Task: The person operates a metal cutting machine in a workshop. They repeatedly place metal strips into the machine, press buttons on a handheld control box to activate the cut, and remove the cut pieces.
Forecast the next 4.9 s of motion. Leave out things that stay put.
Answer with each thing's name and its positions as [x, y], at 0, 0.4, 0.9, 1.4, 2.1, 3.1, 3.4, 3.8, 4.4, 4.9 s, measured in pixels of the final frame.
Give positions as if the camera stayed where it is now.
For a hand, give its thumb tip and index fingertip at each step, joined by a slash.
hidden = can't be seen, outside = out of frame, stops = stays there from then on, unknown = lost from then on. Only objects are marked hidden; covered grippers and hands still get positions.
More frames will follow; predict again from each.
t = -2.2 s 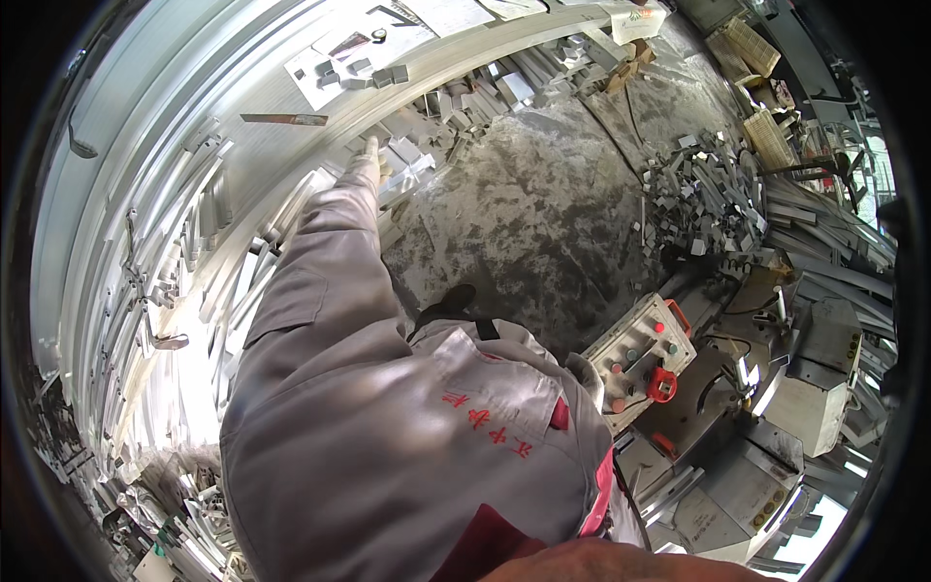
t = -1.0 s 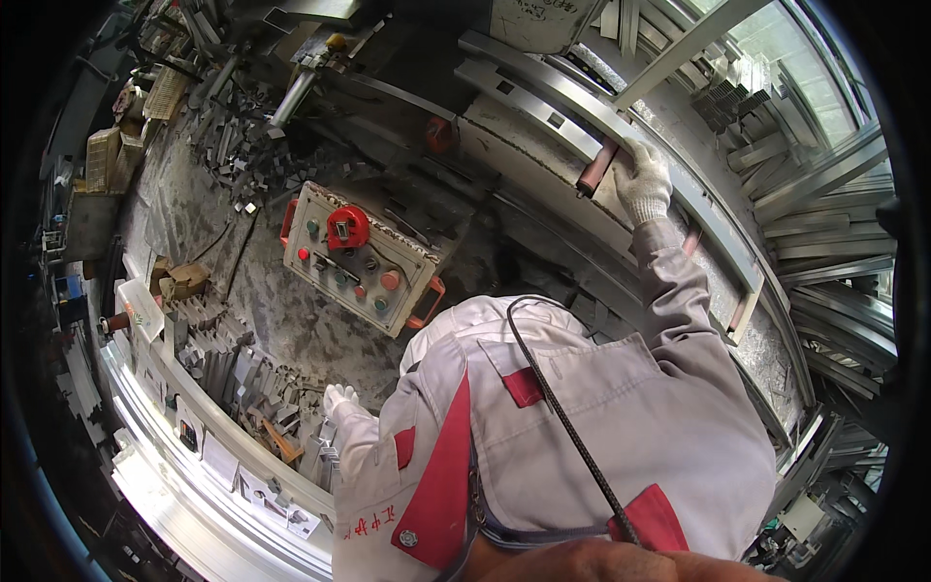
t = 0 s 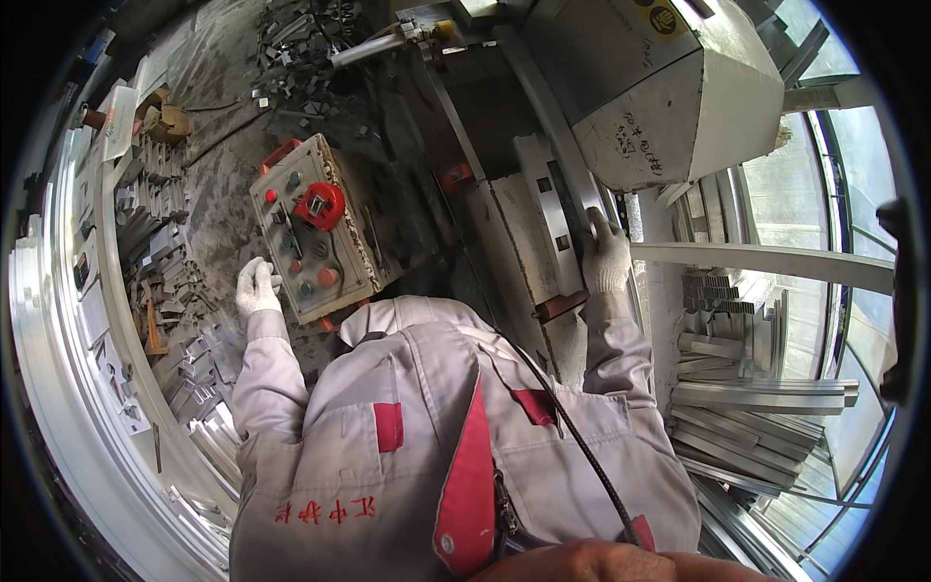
long aluminium tube: [588, 192] [579, 178] [565, 141] [542, 102] [561, 119] stops
short metal tube with square holes: [553, 215] [553, 215] [553, 215] [553, 215] [516, 79] stops
left hand: [261, 264]/[260, 258] [260, 268]/[258, 263] [292, 241]/[289, 235] [348, 213]/[342, 204] [522, 117]/[500, 87] [528, 93]/[494, 74] [524, 104]/[502, 80] [359, 208]/[348, 193] [289, 219]/[281, 222] [284, 227]/[275, 228]
right hand: [589, 235]/[595, 211] [585, 221]/[590, 202] [561, 254]/[580, 228] [559, 202]/[568, 177] [530, 123]/[537, 103] [537, 141]/[530, 100] stops

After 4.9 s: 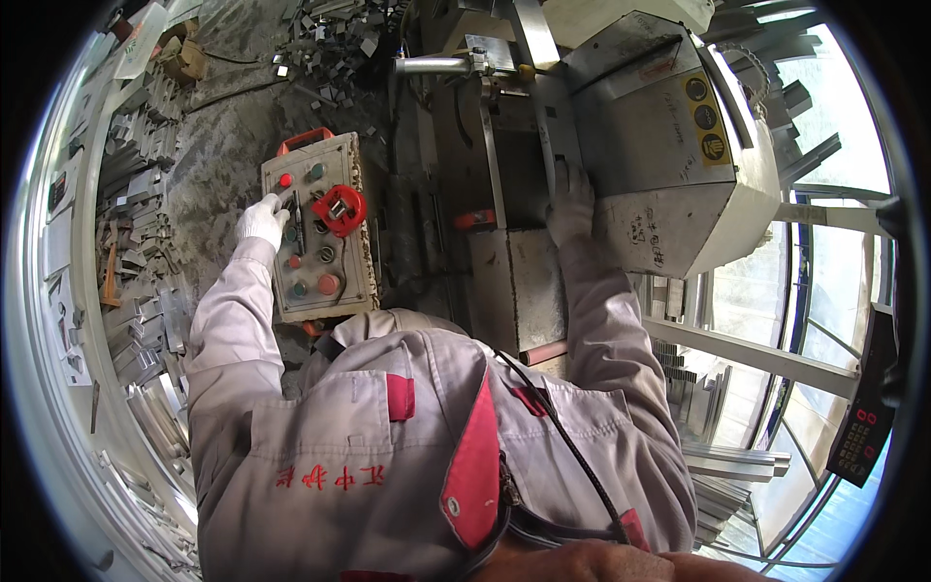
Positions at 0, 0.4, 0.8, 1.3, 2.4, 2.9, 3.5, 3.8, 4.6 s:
left hand: [285, 214]/[275, 212] [296, 274]/[292, 281] [284, 269]/[293, 284] [272, 260]/[280, 274] [274, 272]/[281, 285] [277, 261]/[283, 272] [275, 266]/[282, 275] stops
right hand: [554, 200]/[562, 161] [556, 201]/[560, 169] [550, 244]/[556, 226] [556, 204]/[554, 196] [551, 198]/[553, 190] stops

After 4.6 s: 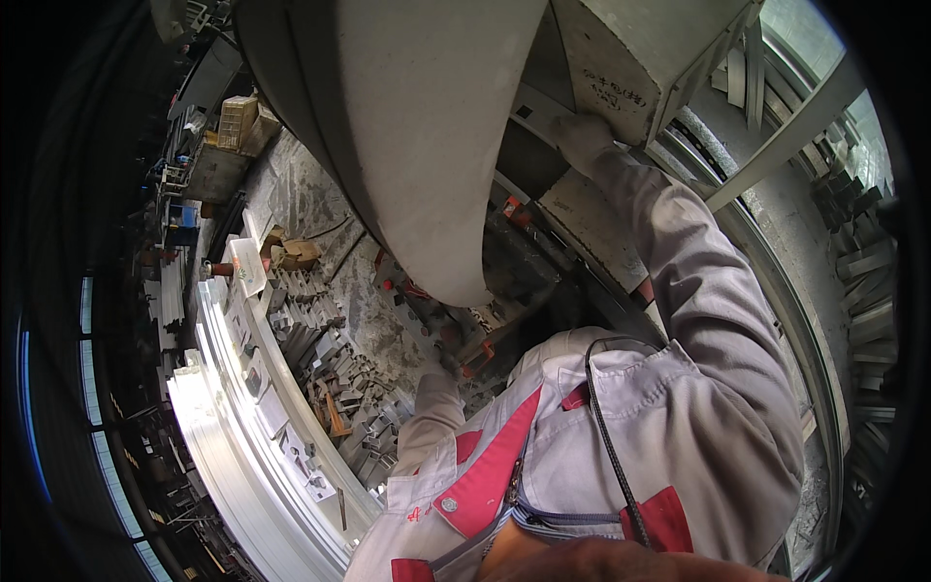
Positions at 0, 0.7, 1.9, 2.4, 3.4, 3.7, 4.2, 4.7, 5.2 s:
long aluminium tube: [640, 156] [640, 156] [640, 156] [640, 156] [687, 200] [731, 237] [708, 209] hidden hidden
short metal tube with square holes: [521, 109] [521, 109] [527, 116] [632, 229] [647, 242] stops
left hand: [432, 346]/[440, 348] [432, 346]/[439, 349] [425, 343]/[434, 343] [430, 344]/[444, 346] [438, 399]/[445, 405] [443, 404]/[452, 407] [420, 331]/[425, 334] [412, 290]/[413, 299] [413, 324]/[424, 330]
right hand: [566, 139]/[563, 134] [567, 140]/[564, 135] [573, 148]/[570, 145] [684, 277]/[680, 258] [736, 293]/[744, 261] [768, 323]/[773, 301] [658, 175]/[659, 146] [499, 77]/[504, 73] [509, 58]/[506, 55]

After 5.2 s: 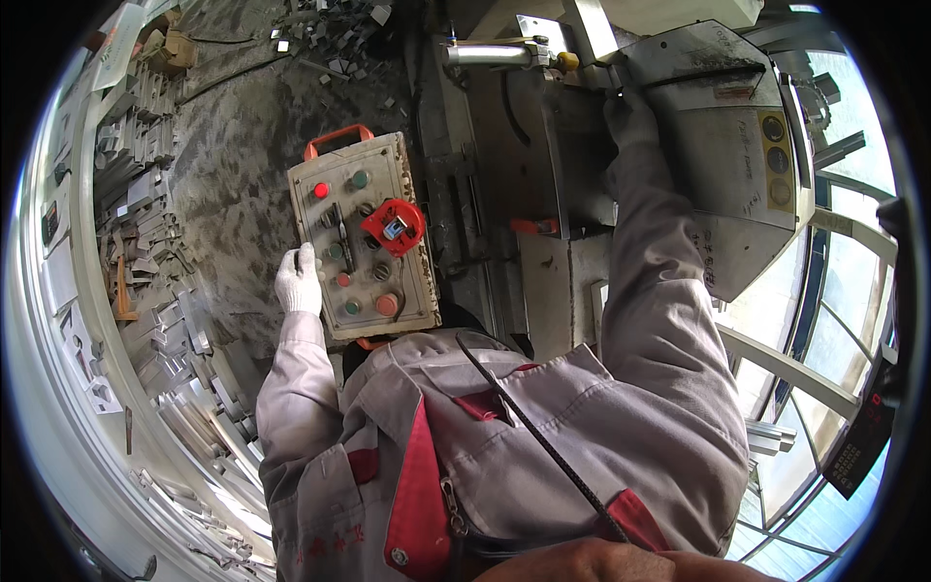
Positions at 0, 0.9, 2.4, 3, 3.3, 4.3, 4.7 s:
long aluminium tube: hidden hidden [620, 311] [621, 293] [635, 270] [626, 240] [626, 237]
small cut aluminium piece: [614, 92] [208, 337] hidden hidden hidden hidden hidden
left hand: [308, 245]/[312, 255] [211, 329]/[215, 329] [242, 286]/[235, 281] [389, 224]/[380, 209] [421, 232]/[414, 214] [576, 122]/[579, 95] [579, 90]/[587, 78]
right hand: [623, 89]/[619, 80] [286, 344]/[262, 318] [620, 342]/[636, 332] [617, 353]/[631, 336] [628, 317]/[640, 300] [624, 282]/[632, 269] [625, 284]/[633, 270]

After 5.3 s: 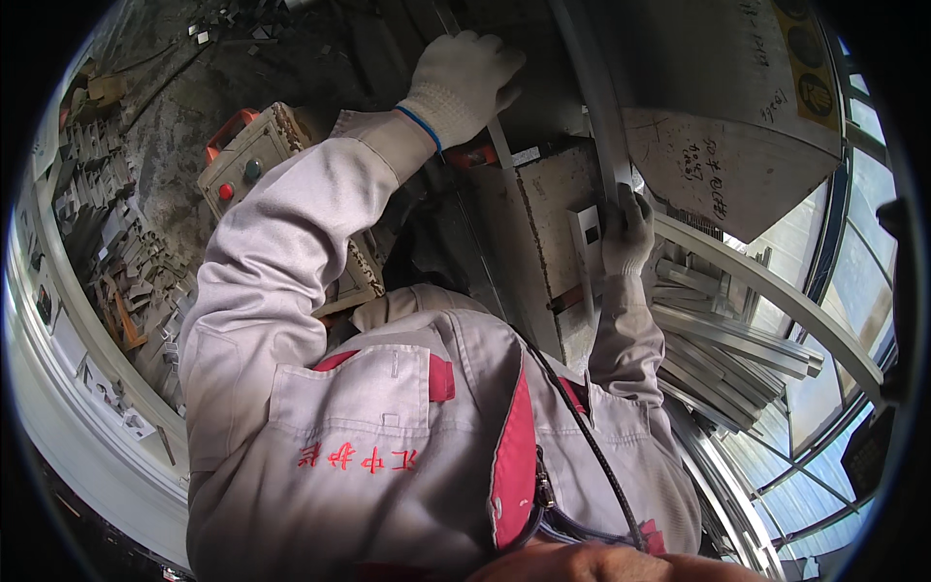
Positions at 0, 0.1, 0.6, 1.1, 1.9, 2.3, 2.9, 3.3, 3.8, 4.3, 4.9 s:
short metal tube with square holes: [589, 262] [589, 262] [589, 262] [589, 262] [579, 113] [549, 9] outside outside [551, 16] [545, 2] [550, 1]
left hand: [509, 83]/[511, 60] [533, 112]/[537, 85] [519, 117]/[521, 95] [546, 229]/[538, 199] [556, 70]/[547, 43] [553, 52]/[540, 55] [533, 50]/[532, 42] [540, 32]/[532, 36] [546, 91]/[534, 87] [251, 207]/[236, 211] [243, 211]/[238, 206]
right hand: [615, 206]/[623, 188] [615, 205]/[623, 187] [614, 200]/[622, 184] [609, 196]/[617, 178] [575, 177]/[589, 149] [555, 59]/[561, 30] [565, 91]/[566, 50] [560, 70]/[556, 28] [559, 75]/[561, 29] [568, 74]/[558, 22] [570, 72]/[562, 24]

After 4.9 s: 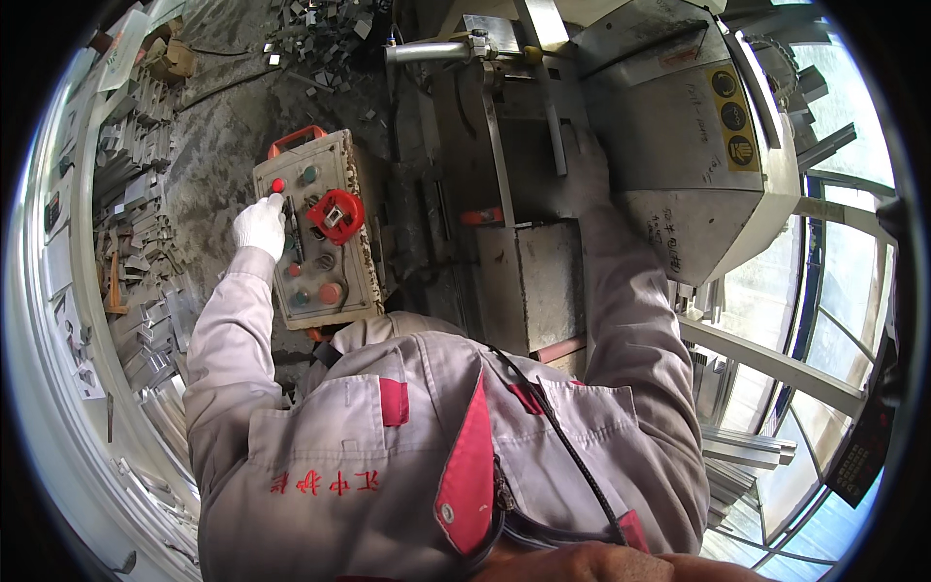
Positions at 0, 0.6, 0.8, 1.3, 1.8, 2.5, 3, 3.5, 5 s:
long aluminium tube: [595, 222] [595, 225] [597, 247] [596, 266] [595, 299] [593, 345] [597, 294] [598, 309] [598, 309]
left hand: [278, 214]/[275, 209] [299, 286]/[298, 297] [296, 277]/[300, 286] [295, 266]/[302, 278] [294, 258]/[297, 268] [295, 259]/[298, 272] [296, 262]/[298, 276] [289, 259]/[291, 267] [285, 261]/[287, 269]
right hand: [567, 166]/[567, 125] [577, 256]/[586, 230] [588, 287]/[599, 270] [585, 342]/[611, 333] [589, 341]/[615, 334] [590, 345]/[616, 338] [588, 333]/[612, 327] [586, 338]/[607, 333] [582, 340]/[607, 333]

